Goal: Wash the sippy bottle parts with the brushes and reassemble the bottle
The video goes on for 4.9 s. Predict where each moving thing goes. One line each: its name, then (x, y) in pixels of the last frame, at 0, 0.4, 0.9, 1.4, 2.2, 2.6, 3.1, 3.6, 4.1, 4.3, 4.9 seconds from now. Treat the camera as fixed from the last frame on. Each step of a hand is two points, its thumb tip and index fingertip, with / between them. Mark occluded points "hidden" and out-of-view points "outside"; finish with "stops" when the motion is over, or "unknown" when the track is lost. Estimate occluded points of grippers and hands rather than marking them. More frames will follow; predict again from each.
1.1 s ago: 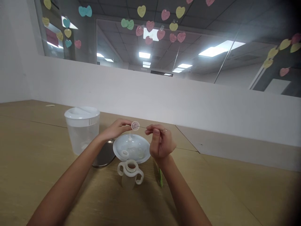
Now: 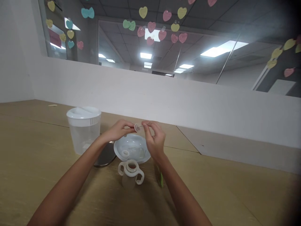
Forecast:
thin wire straw brush: (142, 126) (173, 114) (138, 140) (141, 145) (138, 146) stops
yellow sponge brush with green handle: (161, 174) (161, 174) (161, 174) (161, 174) (156, 121) (143, 127) (141, 136) (150, 127) stops
weighted straw with round connector: (135, 128) (126, 122) (121, 124) (123, 126) (124, 123) (125, 113) (129, 115) (109, 137) (104, 149) (104, 150) (105, 152)
left hand: (138, 129)/(139, 133) (130, 123)/(130, 128) (124, 124)/(127, 126) (124, 127)/(127, 127) (126, 125)/(125, 131) (128, 117)/(129, 118) (131, 117)/(131, 117) (114, 132)/(113, 136) (116, 139)/(115, 136) (115, 141)/(114, 138) (136, 151)/(137, 144)
right hand: (146, 125)/(142, 126) (185, 113)/(179, 113) (146, 138)/(145, 138) (151, 138)/(149, 139) (157, 126)/(154, 131) (148, 132)/(148, 139) (147, 140)/(146, 147) (155, 134)/(155, 143) (155, 134)/(154, 142) (155, 134)/(153, 143) (155, 134)/(152, 140)

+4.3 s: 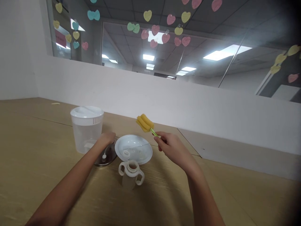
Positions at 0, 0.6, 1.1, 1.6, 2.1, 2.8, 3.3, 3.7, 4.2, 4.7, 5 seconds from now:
yellow sponge brush with green handle: (151, 130) (152, 130) (149, 127) (143, 131) (140, 133) (144, 130) (145, 132) (146, 131) (147, 130) (148, 128) (149, 127)
clear plastic bottle cap: (134, 151) (136, 149) (132, 116) (136, 122) (135, 128) (111, 143) (112, 152) stops
clear silicone nipple: (142, 153) (142, 153) (142, 153) (142, 153) (142, 153) (142, 153) (142, 153) (142, 153) (142, 154) (131, 120) (129, 123)
left hand: (116, 141)/(115, 138) (136, 152)/(138, 145) (128, 115)/(128, 114) (135, 119)/(132, 118) (132, 121)/(132, 117) (110, 144)/(115, 137) (113, 151)/(116, 142) (111, 151)/(115, 141) (141, 154)/(144, 153) (129, 114)/(128, 116) (125, 120)/(125, 121)
right hand: (156, 136)/(155, 144) (157, 135)/(153, 141) (154, 134)/(148, 134) (145, 136)/(142, 141) (145, 140)/(142, 140) (150, 137)/(147, 136) (151, 137)/(148, 136) (152, 137)/(149, 136) (154, 137)/(150, 135) (153, 136)/(151, 137) (155, 134)/(151, 133)

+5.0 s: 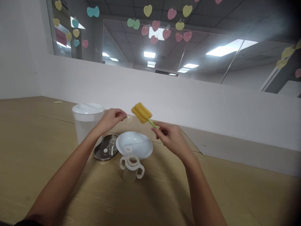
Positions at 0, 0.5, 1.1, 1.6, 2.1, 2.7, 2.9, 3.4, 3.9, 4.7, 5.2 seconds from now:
yellow sponge brush with green handle: (149, 121) (156, 117) (157, 118) (156, 119) (156, 119) (156, 119) (151, 120) (153, 119) (153, 116) (153, 119) (147, 121)
clear silicone nipple: (129, 118) (107, 150) (109, 152) stops
white screw collar ring: (128, 149) (128, 149) (128, 149) (128, 149) (128, 149) (134, 132) (132, 118) (132, 117) (131, 116) (130, 120) (130, 120)
left hand: (125, 116)/(125, 117) (108, 150)/(109, 147) (110, 152)/(112, 149) (108, 152)/(110, 149) (119, 140)/(119, 141) (134, 134)/(133, 134) (134, 122)/(132, 115) (133, 122)/(129, 106) (132, 122)/(129, 105) (132, 124)/(132, 101) (131, 125)/(132, 104)
right hand: (154, 128)/(151, 128) (161, 125)/(158, 122) (161, 126)/(159, 124) (161, 127)/(157, 124) (161, 127)/(157, 125) (161, 126)/(157, 125) (157, 127)/(153, 125) (157, 127)/(154, 124) (156, 126)/(153, 120) (158, 128)/(154, 123) (154, 130)/(149, 125)

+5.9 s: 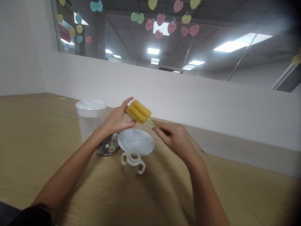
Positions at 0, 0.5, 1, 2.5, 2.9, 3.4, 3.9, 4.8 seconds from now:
yellow sponge brush with green handle: (148, 120) (148, 119) (156, 116) (158, 115) (157, 115) (156, 116) (155, 116) (154, 140)
white screw collar ring: (132, 117) (131, 116) (134, 110) (112, 143) (110, 145) (110, 148) stops
left hand: (134, 122)/(134, 98) (135, 120)/(137, 100) (136, 116)/(136, 101) (117, 144)/(111, 140) (117, 146)/(110, 142) (115, 150)/(110, 145) (116, 146)/(114, 141) (135, 142)/(137, 142)
right hand: (157, 127)/(152, 121) (158, 127)/(152, 121) (162, 124)/(158, 119) (164, 123)/(161, 119) (164, 123)/(160, 120) (162, 124)/(159, 123) (163, 124)/(160, 122) (165, 143)/(163, 145)

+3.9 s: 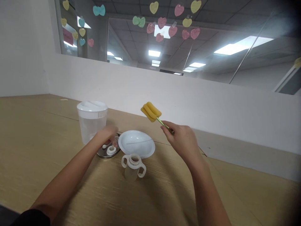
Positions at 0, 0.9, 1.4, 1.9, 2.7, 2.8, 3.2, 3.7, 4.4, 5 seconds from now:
thin wire straw brush: (141, 141) (139, 139) (137, 121) (137, 118) (134, 117) (134, 117) (134, 117) (134, 117) (135, 117) (132, 114)
yellow sponge brush with green handle: (157, 119) (155, 142) (143, 144) (147, 138) (144, 143) (148, 138) (140, 140) (148, 149) (137, 149) (136, 135)
left hand: (116, 148)/(114, 143) (136, 144)/(137, 144) (127, 125)/(130, 126) (127, 122)/(130, 121) (125, 122)/(128, 121) (125, 122)/(128, 121) (124, 122)/(128, 121) (125, 122)/(128, 121) (125, 122)/(128, 121) (122, 119)/(124, 118)
right hand: (164, 127)/(161, 125) (166, 146)/(164, 148) (151, 147)/(153, 147) (151, 140)/(151, 141) (150, 142)/(148, 143) (154, 139)/(151, 141) (147, 141)/(146, 143) (154, 145)/(153, 145) (144, 148)/(145, 151) (143, 138)/(141, 144)

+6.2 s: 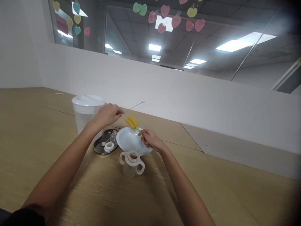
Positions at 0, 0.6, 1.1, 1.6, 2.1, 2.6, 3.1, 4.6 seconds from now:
thin wire straw brush: (131, 109) (131, 117) (141, 135) (144, 135) (141, 139) stops
yellow sponge brush with green handle: (137, 128) (155, 127) (164, 126) (161, 124) (162, 124) (170, 134) (163, 125) (152, 130)
sippy bottle with white handles: (131, 163) (131, 163) (131, 163) (131, 163) (133, 163) (134, 134) (133, 117) (134, 125)
left hand: (121, 114)/(123, 114) (122, 120)/(125, 120) (131, 137)/(133, 138) (140, 134)/(141, 137) (128, 171)/(143, 158) (131, 137)/(141, 126) (135, 124)/(139, 111) (139, 130)/(144, 120)
right hand: (142, 132)/(138, 137) (158, 130)/(157, 132) (167, 129)/(168, 130) (165, 127)/(165, 128) (165, 127)/(166, 128) (176, 132)/(176, 133) (171, 135)/(166, 131) (165, 134)/(156, 135)

